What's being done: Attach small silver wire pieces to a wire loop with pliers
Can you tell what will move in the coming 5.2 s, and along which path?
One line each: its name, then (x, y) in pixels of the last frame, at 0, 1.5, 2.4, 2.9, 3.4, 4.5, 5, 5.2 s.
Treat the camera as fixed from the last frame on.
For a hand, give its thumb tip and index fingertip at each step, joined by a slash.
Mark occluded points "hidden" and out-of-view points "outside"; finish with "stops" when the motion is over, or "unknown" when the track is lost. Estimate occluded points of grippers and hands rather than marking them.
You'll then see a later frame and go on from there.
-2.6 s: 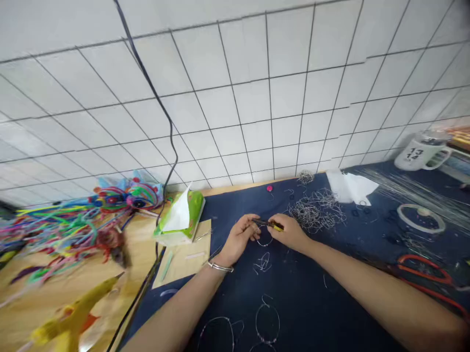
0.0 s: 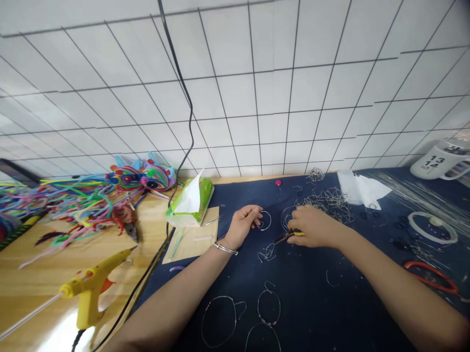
yellow-handled pliers: (289, 235) (288, 231) (290, 224) (292, 221) (291, 217) (284, 214) (285, 210) (285, 211)
silver wire loop: (264, 220) (254, 214) (256, 220) (265, 227) (261, 227) (260, 227) (264, 220) (264, 221)
left hand: (258, 210)/(263, 210) (251, 205)/(254, 202) (257, 209)/(258, 207) (269, 222)/(274, 214) (264, 217)/(267, 217) (265, 215)/(266, 215) (263, 214)/(266, 208) (263, 214)/(266, 207)
right hand: (291, 242)/(296, 234) (288, 237)/(296, 230) (290, 229)/(297, 222) (294, 224)/(305, 230) (292, 221)/(298, 224) (284, 220)/(287, 213) (286, 217)/(292, 212) (286, 216)/(291, 212)

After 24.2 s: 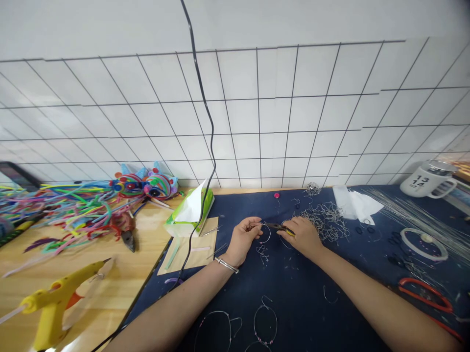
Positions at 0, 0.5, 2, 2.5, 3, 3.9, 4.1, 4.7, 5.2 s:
yellow-handled pliers: (282, 228) (283, 228) (276, 234) (273, 235) (277, 233) (284, 228) stops
silver wire loop: (262, 233) (263, 235) (256, 230) (261, 233) (264, 236) (269, 246) (263, 234) stops
left hand: (262, 226)/(261, 220) (263, 226)/(265, 224) (253, 221)/(254, 223) (259, 225)/(259, 227) (262, 229)/(263, 229) (268, 234)/(269, 237) (260, 225)/(261, 228) stops
right hand: (281, 232)/(285, 228) (281, 231)/(283, 230) (278, 237)/(281, 230) (265, 249)/(273, 233) (270, 245)/(275, 232) (277, 234)/(280, 225) (279, 231)/(281, 226) (278, 234)/(280, 231) (278, 233)/(281, 232)

